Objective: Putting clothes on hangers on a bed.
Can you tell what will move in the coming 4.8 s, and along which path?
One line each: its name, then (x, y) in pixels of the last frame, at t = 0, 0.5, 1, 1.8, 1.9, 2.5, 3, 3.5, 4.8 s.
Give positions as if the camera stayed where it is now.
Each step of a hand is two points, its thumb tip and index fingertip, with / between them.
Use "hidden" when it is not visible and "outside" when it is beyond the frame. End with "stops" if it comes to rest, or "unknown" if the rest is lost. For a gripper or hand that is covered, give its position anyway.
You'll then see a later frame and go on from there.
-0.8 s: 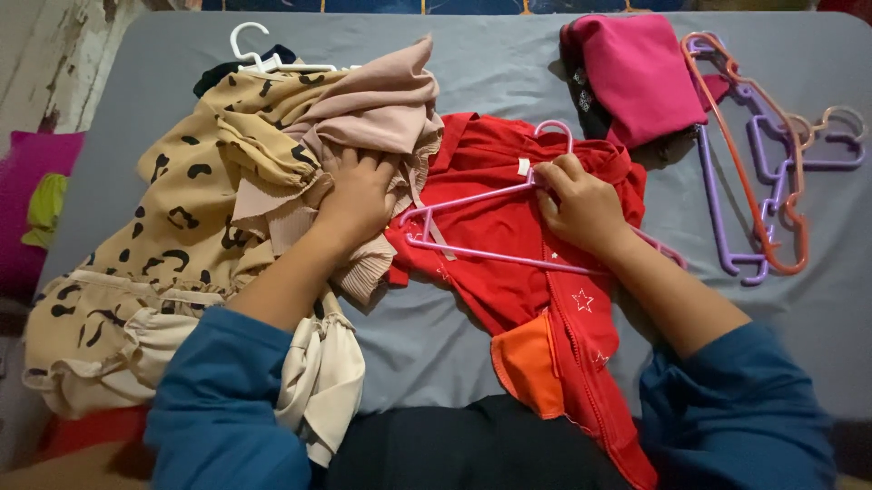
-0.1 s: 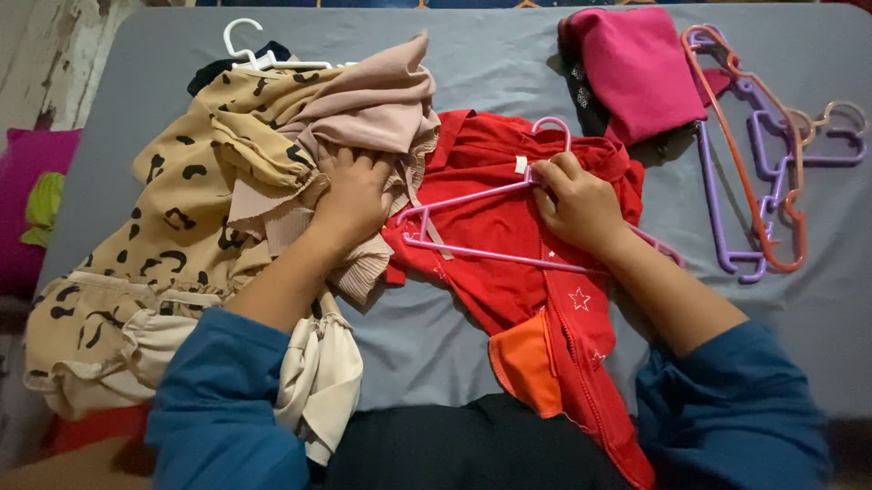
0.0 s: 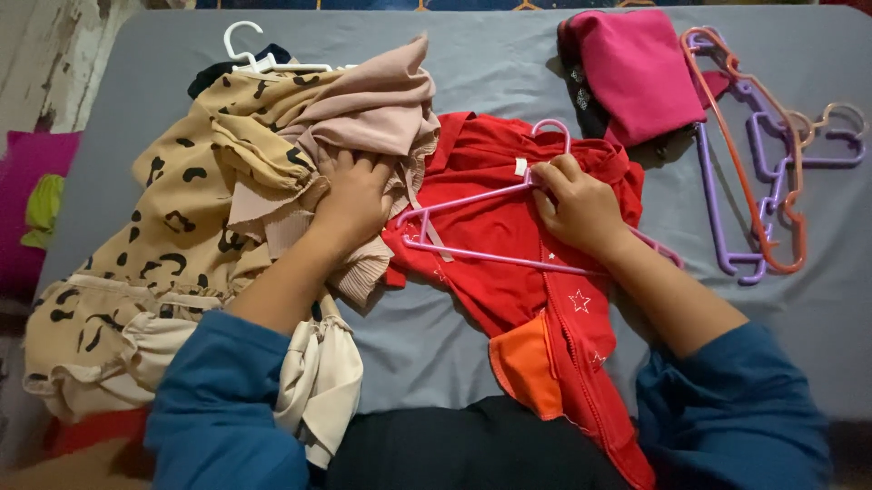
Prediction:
left hand: (390, 192)/(397, 148) (393, 193)/(398, 144) (392, 194)/(397, 150) (391, 191)/(397, 151) (390, 191)/(395, 149) (391, 190)/(395, 146) (391, 191)/(397, 148) (392, 190)/(398, 145) (450, 270)/(475, 196)
right hand: (535, 189)/(534, 169) (534, 190)/(534, 169) (533, 191)/(533, 170) (534, 189)/(533, 169) (536, 189)/(533, 167) (537, 189)/(535, 167) (536, 187)/(535, 166) (537, 187)/(535, 167) (494, 254)/(486, 184)

